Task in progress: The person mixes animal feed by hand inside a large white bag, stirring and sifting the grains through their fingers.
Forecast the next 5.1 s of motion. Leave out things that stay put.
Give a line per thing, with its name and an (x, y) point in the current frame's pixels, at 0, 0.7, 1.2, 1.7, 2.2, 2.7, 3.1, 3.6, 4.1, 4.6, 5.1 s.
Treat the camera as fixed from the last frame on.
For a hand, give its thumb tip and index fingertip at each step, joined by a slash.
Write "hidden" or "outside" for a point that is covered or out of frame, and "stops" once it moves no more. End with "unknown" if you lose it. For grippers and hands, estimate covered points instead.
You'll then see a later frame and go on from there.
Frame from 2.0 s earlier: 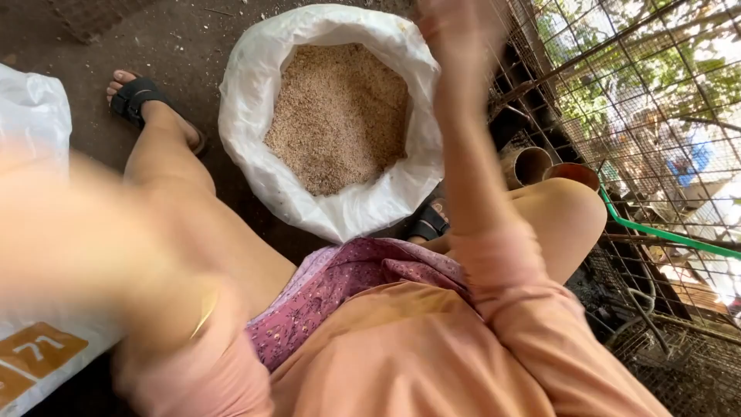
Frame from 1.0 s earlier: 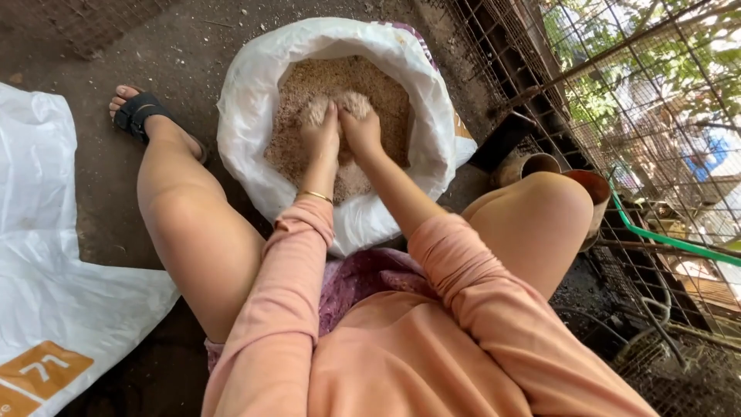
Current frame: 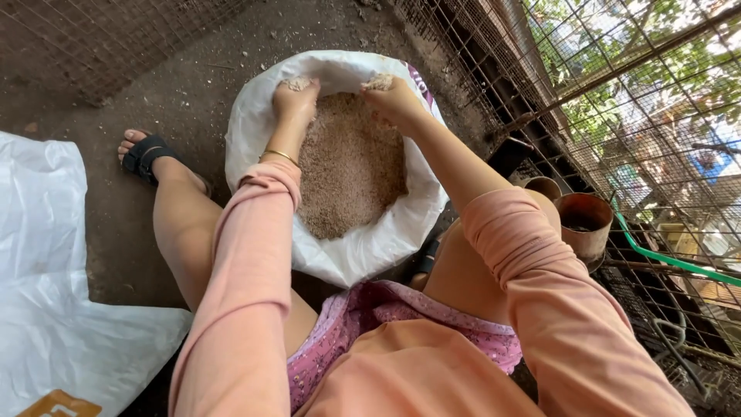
tan animal feed: (346, 153) (333, 122) (328, 129) (328, 129) (331, 132) (333, 131) (336, 133) stops
left hand: (316, 80)/(301, 90) (328, 87)/(284, 105) (320, 85)/(312, 106) (320, 90)/(316, 117) (315, 82)/(310, 111) (318, 121)/(321, 94) (339, 83)/(339, 105) (324, 100)/(331, 103) (308, 118)/(320, 92) (321, 90)/(327, 107) (318, 119)/(330, 101)
right hand: (362, 93)/(368, 97) (331, 85)/(340, 96) (324, 83)/(333, 100) (339, 95)/(336, 86) (334, 64)/(357, 90) (357, 96)/(339, 86) (335, 87)/(339, 89) (345, 67)/(347, 94) (349, 94)/(340, 79) (334, 90)/(349, 103) (340, 95)/(343, 97)

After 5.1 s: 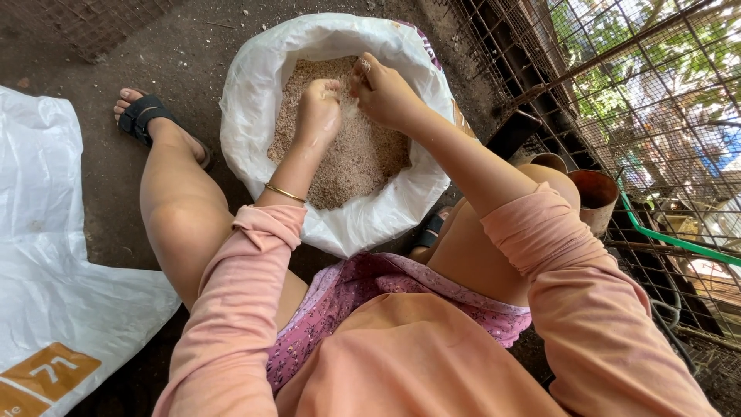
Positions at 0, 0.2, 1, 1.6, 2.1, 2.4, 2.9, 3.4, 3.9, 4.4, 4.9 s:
tan animal feed: (346, 127) (346, 131) (346, 124) (358, 118) (349, 122) (347, 125) stops
left hand: (327, 105)/(340, 86) (324, 125)/(326, 97) (345, 130)/(332, 138) (363, 86)/(348, 72) (341, 101)/(311, 82) (358, 85)/(325, 86) (349, 70)/(338, 98) (340, 96)/(312, 72) (350, 66)/(316, 74) (328, 101)/(339, 86) (354, 72)/(336, 95)
right hand: (351, 80)/(355, 82) (354, 104)/(356, 97) (337, 125)/(354, 127) (361, 67)/(371, 75) (361, 77)/(360, 66) (348, 66)/(348, 74) (366, 53)/(365, 70) (366, 67)/(362, 63) (360, 40)/(368, 83) (373, 69)/(361, 65) (360, 73)/(363, 86)

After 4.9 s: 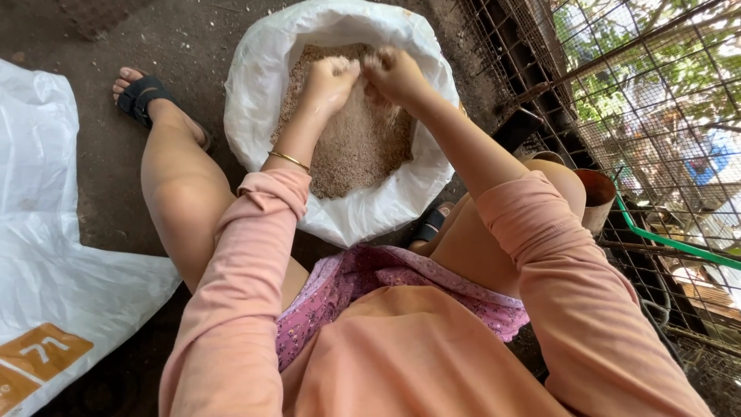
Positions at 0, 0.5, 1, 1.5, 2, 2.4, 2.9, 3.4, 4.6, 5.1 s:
large white feed sack: (342, 120) (373, 130) (390, 130) (375, 134) stops
tan animal feed: (351, 118) (374, 138) (374, 138) (374, 138) (367, 122) (377, 115) (369, 123) (366, 122) stops
left hand: (359, 62)/(340, 83) (344, 73)/(352, 42) (344, 53)/(347, 40) (359, 120)/(336, 107) (369, 111)/(359, 113) (365, 77)/(364, 72) (350, 100)/(356, 96) (353, 78)/(353, 95) (349, 98)/(369, 87) (344, 96)/(364, 85)
right hand: (364, 63)/(367, 76) (428, 74)/(443, 53) (365, 119)/(361, 99) (376, 124)/(387, 94) (368, 114)/(380, 108) (377, 66)/(385, 75) (375, 83)/(368, 78) (380, 58)/(388, 85) (387, 48)/(385, 61) (380, 75)/(378, 56)

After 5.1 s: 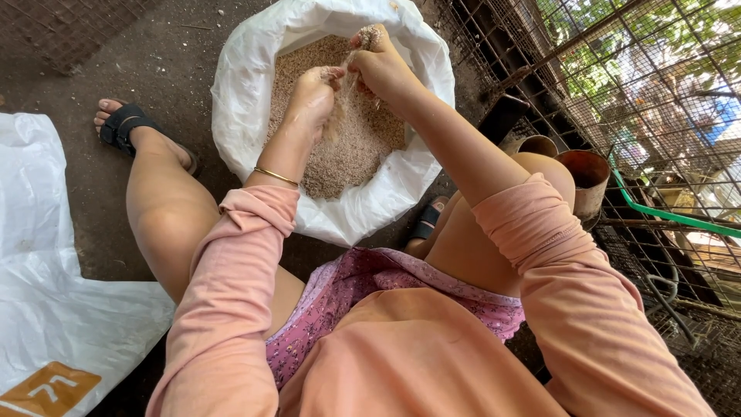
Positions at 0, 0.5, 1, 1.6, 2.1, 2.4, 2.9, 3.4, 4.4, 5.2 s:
left hand: (325, 89)/(344, 75) (307, 96)/(320, 90) (333, 125)/(303, 135) (331, 129)/(325, 143) (339, 76)/(332, 58) (351, 92)/(353, 92) (340, 74)/(343, 83) (338, 77)/(334, 77) (327, 93)/(330, 88) (330, 95)/(336, 80)
right hand: (358, 63)/(354, 44) (356, 58)/(355, 58) (361, 114)/(377, 102) (316, 108)/(341, 115) (351, 57)/(350, 51) (351, 48)/(364, 75) (357, 65)/(363, 71) (389, 70)/(360, 63) (379, 63)/(348, 47) (370, 55)/(353, 55)

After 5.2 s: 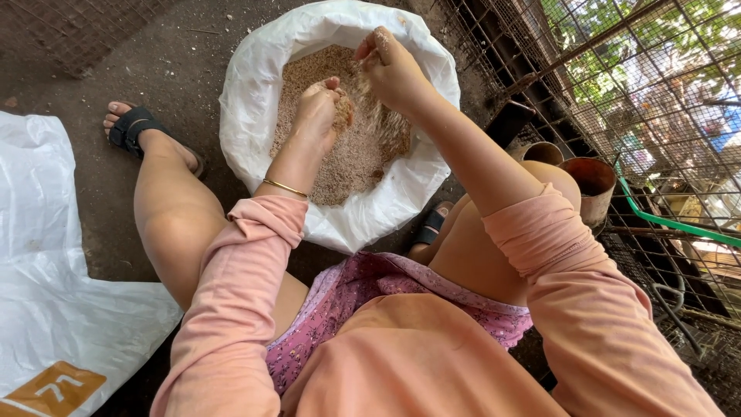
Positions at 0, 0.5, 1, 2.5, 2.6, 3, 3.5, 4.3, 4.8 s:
tan animal feed: (350, 120) (352, 122) (348, 121) (347, 120) (347, 120) (349, 126) (347, 129) (355, 106) (354, 116)
left hand: (335, 100)/(341, 84) (345, 100)/(349, 92) (335, 79)/(348, 92) (320, 65)/(343, 74) (334, 71)/(357, 60) (323, 152)/(308, 168) (338, 161)/(331, 180) (328, 81)/(297, 72) (340, 105)/(347, 101)
right hand: (376, 60)/(359, 61) (364, 81)/(353, 72) (367, 85)/(351, 82) (335, 95)/(343, 91) (344, 84)/(353, 85) (360, 129)/(388, 123) (326, 165)/(362, 163) (386, 80)/(382, 83) (351, 85)/(354, 88)

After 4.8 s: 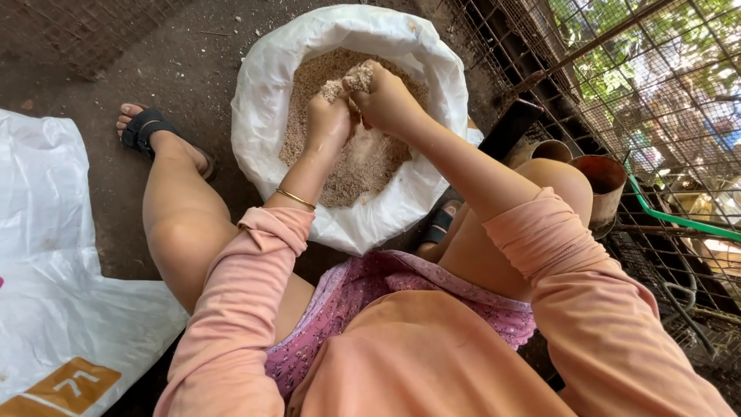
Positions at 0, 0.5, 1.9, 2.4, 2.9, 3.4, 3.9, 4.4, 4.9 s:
left hand: (342, 110)/(349, 106) (324, 76)/(323, 106) (337, 102)/(349, 91) (341, 86)/(338, 93) (340, 59)/(340, 110) (342, 70)/(343, 87) (341, 60)/(342, 89) (350, 72)/(355, 82) (335, 76)/(305, 70)
right hand: (352, 90)/(355, 93) (372, 83)/(373, 93) (365, 64)/(367, 82) (364, 67)/(369, 75) (351, 67)/(371, 75) (352, 72)/(361, 65) (343, 86)/(352, 89) (361, 68)/(370, 93) (356, 82)/(359, 84)

